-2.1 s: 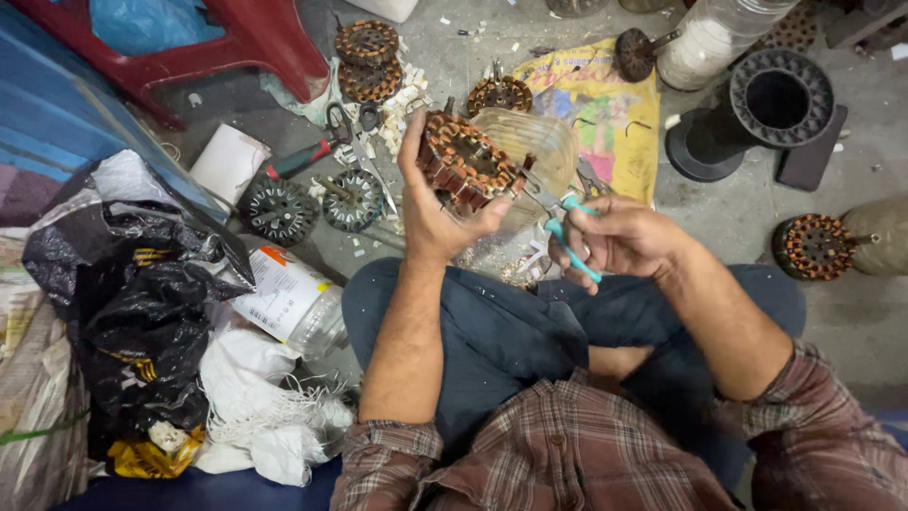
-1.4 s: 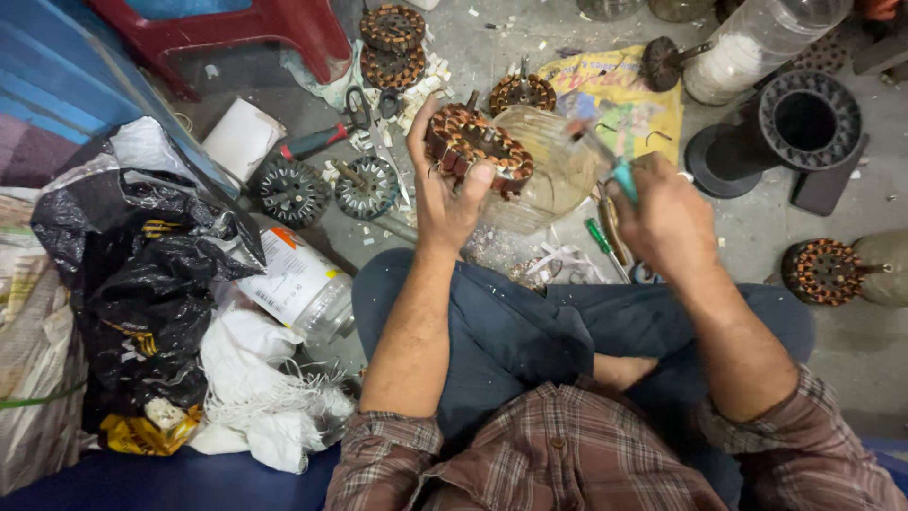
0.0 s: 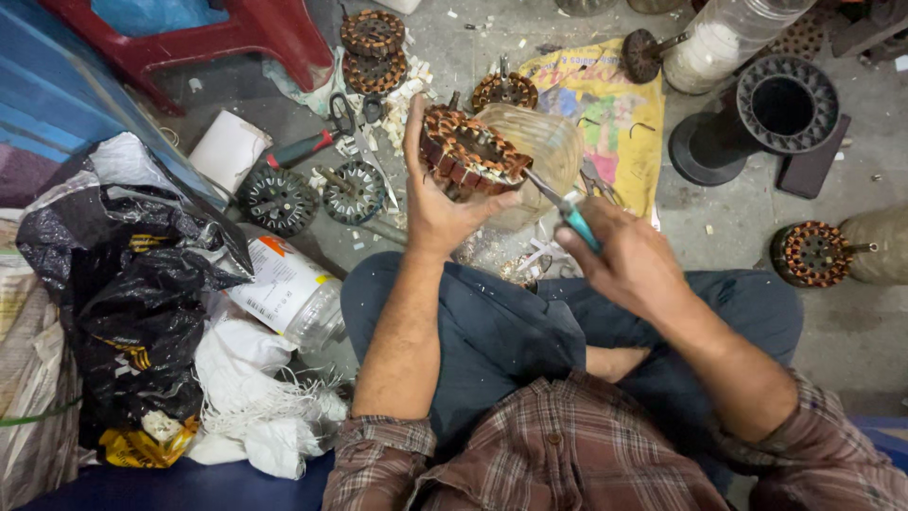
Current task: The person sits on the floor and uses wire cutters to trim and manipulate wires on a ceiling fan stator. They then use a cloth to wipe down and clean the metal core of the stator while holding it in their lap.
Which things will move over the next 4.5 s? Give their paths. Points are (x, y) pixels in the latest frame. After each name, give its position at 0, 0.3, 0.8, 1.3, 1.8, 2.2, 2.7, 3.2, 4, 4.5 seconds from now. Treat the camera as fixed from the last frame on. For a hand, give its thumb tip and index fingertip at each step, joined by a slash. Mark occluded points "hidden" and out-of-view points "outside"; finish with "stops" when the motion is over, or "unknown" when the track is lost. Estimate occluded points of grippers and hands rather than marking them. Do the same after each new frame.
teal-handled long-nose pliers: (565, 209) (564, 206) (586, 165) (574, 185) (555, 204) (553, 204) (572, 170) (541, 158) (559, 144) (552, 165)
left hand: (513, 207)/(417, 104) (517, 197)/(419, 113) (498, 185)/(406, 105) (510, 204)/(427, 110) (507, 194)/(421, 113) (497, 175)/(454, 115) (495, 174)/(451, 125) (498, 174)/(428, 115) (498, 186)/(424, 102) (498, 181)/(425, 100)
right hand: (562, 234)/(574, 222) (565, 225)/(564, 252) (596, 187)/(606, 169) (588, 221)/(596, 193) (554, 233)/(567, 220) (569, 214)/(558, 240) (570, 180)/(558, 201) (556, 186)/(563, 167) (581, 166)/(577, 142) (583, 200)/(567, 168)

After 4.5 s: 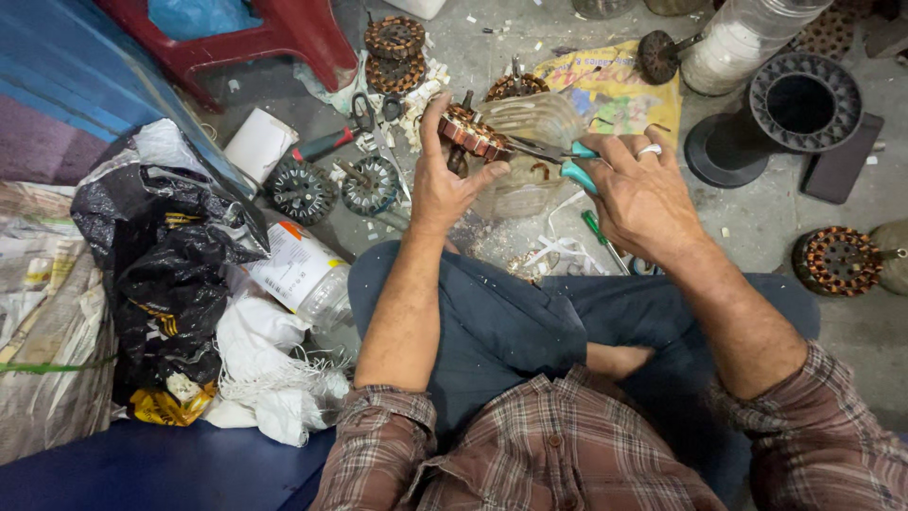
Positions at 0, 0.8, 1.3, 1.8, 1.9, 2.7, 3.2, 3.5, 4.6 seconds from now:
copper-wound fan stator: (474, 133) (475, 133) (484, 142) (483, 137) (484, 135) (489, 143) (485, 143) (487, 140) (495, 154)
teal-handled long-nose pliers: (562, 158) (556, 171) (544, 181) (550, 182) (546, 185) (580, 166) (571, 179) (565, 184) (574, 189)
left hand: (509, 171)/(442, 93) (510, 169)/(449, 94) (517, 174)/(461, 102) (513, 176)/(457, 96) (513, 175)/(457, 95) (519, 187)/(454, 95) (517, 188)/(457, 99) (517, 187)/(456, 97) (527, 190)/(473, 102)
right hand: (592, 192)/(577, 161) (563, 204)/(579, 182) (540, 208)/(570, 202) (582, 175)/(573, 213) (577, 182)/(551, 210) (603, 189)/(597, 159) (599, 210)/(587, 183) (567, 214)/(584, 198) (583, 197)/(592, 230)

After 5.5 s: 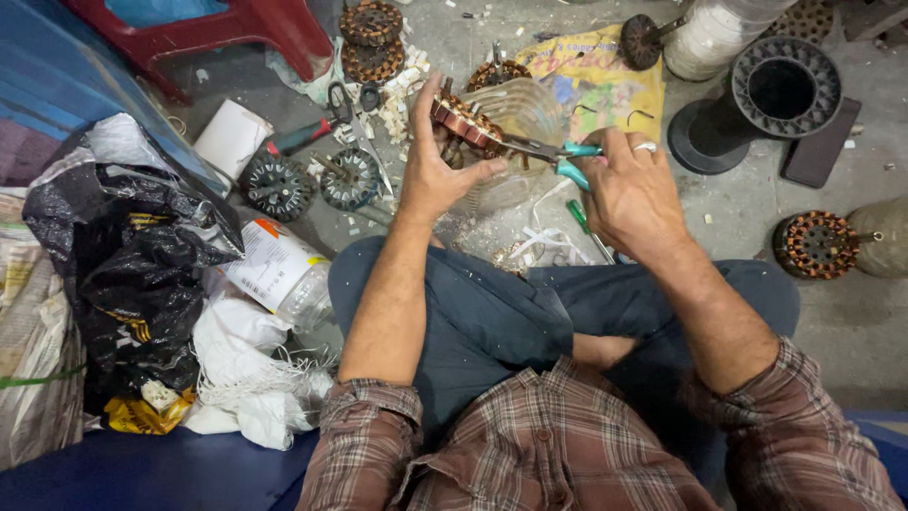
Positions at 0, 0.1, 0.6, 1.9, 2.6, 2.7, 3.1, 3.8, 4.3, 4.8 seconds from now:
copper-wound fan stator: (467, 122) (468, 126) (470, 128) (479, 130) (479, 131) (480, 131) (478, 130) (486, 141) (478, 130) (477, 130)
teal-handled long-nose pliers: (559, 155) (560, 158) (550, 183) (581, 149) (576, 164) (575, 170) (563, 177) (558, 182) (572, 144) (568, 162)
left hand: (507, 169)/(434, 75) (506, 169)/(436, 80) (508, 167)/(443, 82) (505, 171)/(445, 81) (503, 169)/(440, 76) (503, 169)/(440, 76) (506, 172)/(445, 78) (519, 180)/(459, 86) (508, 173)/(443, 78) (504, 176)/(445, 82)
right hand: (591, 186)/(578, 163) (589, 188)/(579, 163) (543, 204)/(560, 213) (591, 179)/(600, 174) (588, 191)/(570, 193) (569, 202)/(564, 188) (566, 202)/(580, 186) (570, 177)/(565, 209) (582, 179)/(588, 147) (589, 191)/(589, 167)

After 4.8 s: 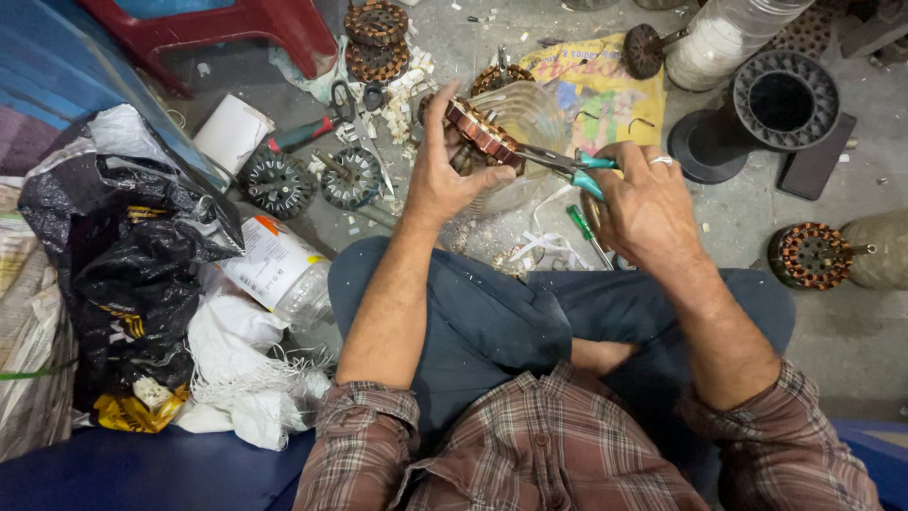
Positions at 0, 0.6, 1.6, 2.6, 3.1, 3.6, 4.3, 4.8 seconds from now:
copper-wound fan stator: (484, 132) (487, 137) (481, 137) (479, 134) (494, 146) (494, 147) (476, 132) (479, 140)
teal-handled long-nose pliers: (573, 166) (555, 185) (578, 145) (558, 193) (558, 183) (574, 174) (575, 160) (557, 191)
left hand: (510, 178)/(452, 83) (517, 181)/(459, 82) (507, 184)/(445, 87) (508, 172)/(444, 85) (526, 186)/(470, 90) (523, 196)/(466, 100) (505, 169)/(443, 87) (510, 178)/(452, 93)
right hand: (592, 196)/(593, 171) (553, 212)/(571, 207) (575, 176)/(585, 170) (553, 220)/(561, 233) (549, 205)/(587, 206) (604, 159)/(587, 188) (594, 191)/(588, 165) (558, 221)/(562, 231)

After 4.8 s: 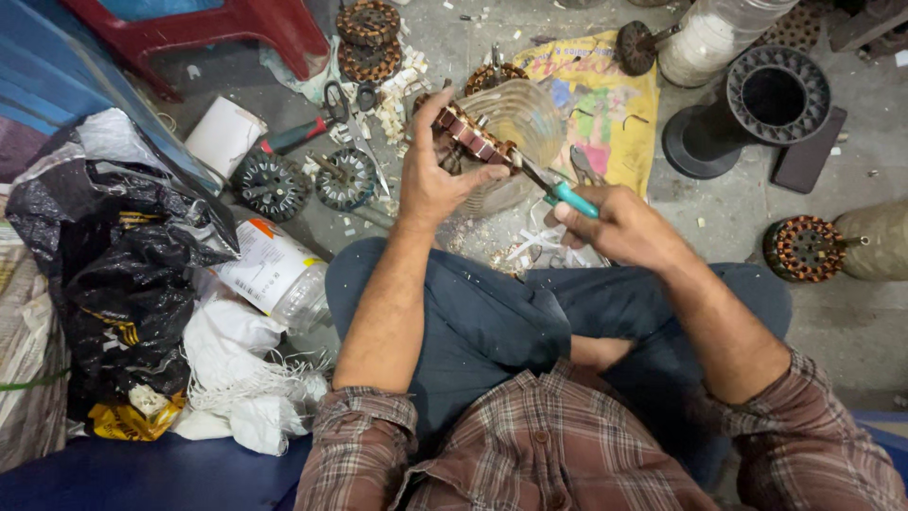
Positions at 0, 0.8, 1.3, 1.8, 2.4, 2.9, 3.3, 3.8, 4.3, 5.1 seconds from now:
copper-wound fan stator: (475, 139) (496, 155) (477, 131) (476, 132) (475, 133) (480, 143) (487, 140) (480, 133) (475, 136) (484, 143)
teal-handled long-nose pliers: (555, 189) (567, 188) (571, 150) (574, 159) (565, 176) (548, 184) (566, 185) (581, 151) (570, 177) (551, 188)
left hand: (507, 177)/(447, 91) (519, 197)/(476, 106) (502, 164)/(442, 83) (502, 167)/(442, 84) (506, 173)/(440, 87) (519, 192)/(444, 93) (524, 189)/(455, 93) (513, 176)/(443, 84) (507, 180)/(439, 91) (520, 198)/(450, 96)
right hand: (555, 219)/(560, 229) (589, 189)/(599, 218) (598, 182)/(597, 156) (588, 191)/(588, 164) (573, 203)/(585, 188) (543, 214)/(564, 203) (593, 184)/(583, 208) (592, 188)/(598, 152) (580, 208)/(582, 182) (544, 213)/(567, 208)

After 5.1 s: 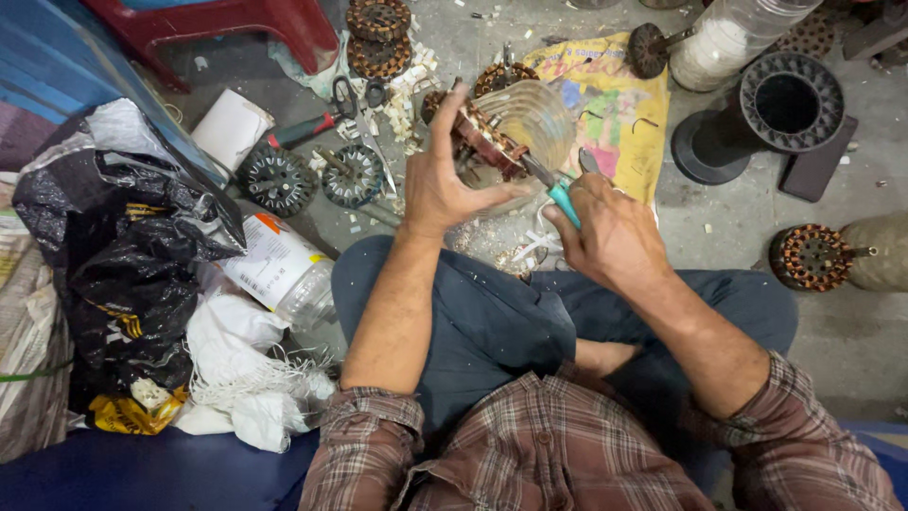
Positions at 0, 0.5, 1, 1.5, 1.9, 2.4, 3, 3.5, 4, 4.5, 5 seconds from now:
copper-wound fan stator: (488, 141) (482, 129) (471, 122) (470, 128) (471, 130) (424, 114) (475, 129) (569, 190) (558, 208) (536, 197) (537, 193)
teal-handled long-nose pliers: (555, 186) (604, 136) (573, 158) (551, 187) (587, 152) (534, 169) (520, 139) (618, 185) (603, 187) (641, 186) (648, 194)
clear ribbed plastic container: (525, 139) (525, 139) (525, 139) (525, 139) (525, 139) (525, 139) (510, 120) (493, 129) stops
wire cutters with worn yellowish handles: (589, 163) (589, 163) (589, 163) (589, 163) (589, 163) (589, 163) (589, 163) (589, 163) (589, 163) (589, 163) (679, 150)
left hand: (523, 196)/(454, 93) (508, 170)/(445, 86) (504, 166)/(429, 78) (506, 173)/(433, 86) (490, 171)/(424, 90) (375, 133)/(386, 85) (442, 144)/(444, 109) (549, 197)/(536, 182) (547, 188)/(555, 190) (517, 179)/(527, 177) (521, 173)/(530, 171)
right hand: (547, 211)/(571, 207) (595, 160)/(592, 167) (590, 192)/(589, 163) (543, 216)/(550, 215) (594, 161)/(576, 169) (546, 192)/(545, 165) (513, 163)/(526, 145) (605, 211)/(597, 189) (601, 200)/(593, 208) (599, 217)/(609, 213) (620, 216)/(604, 239)

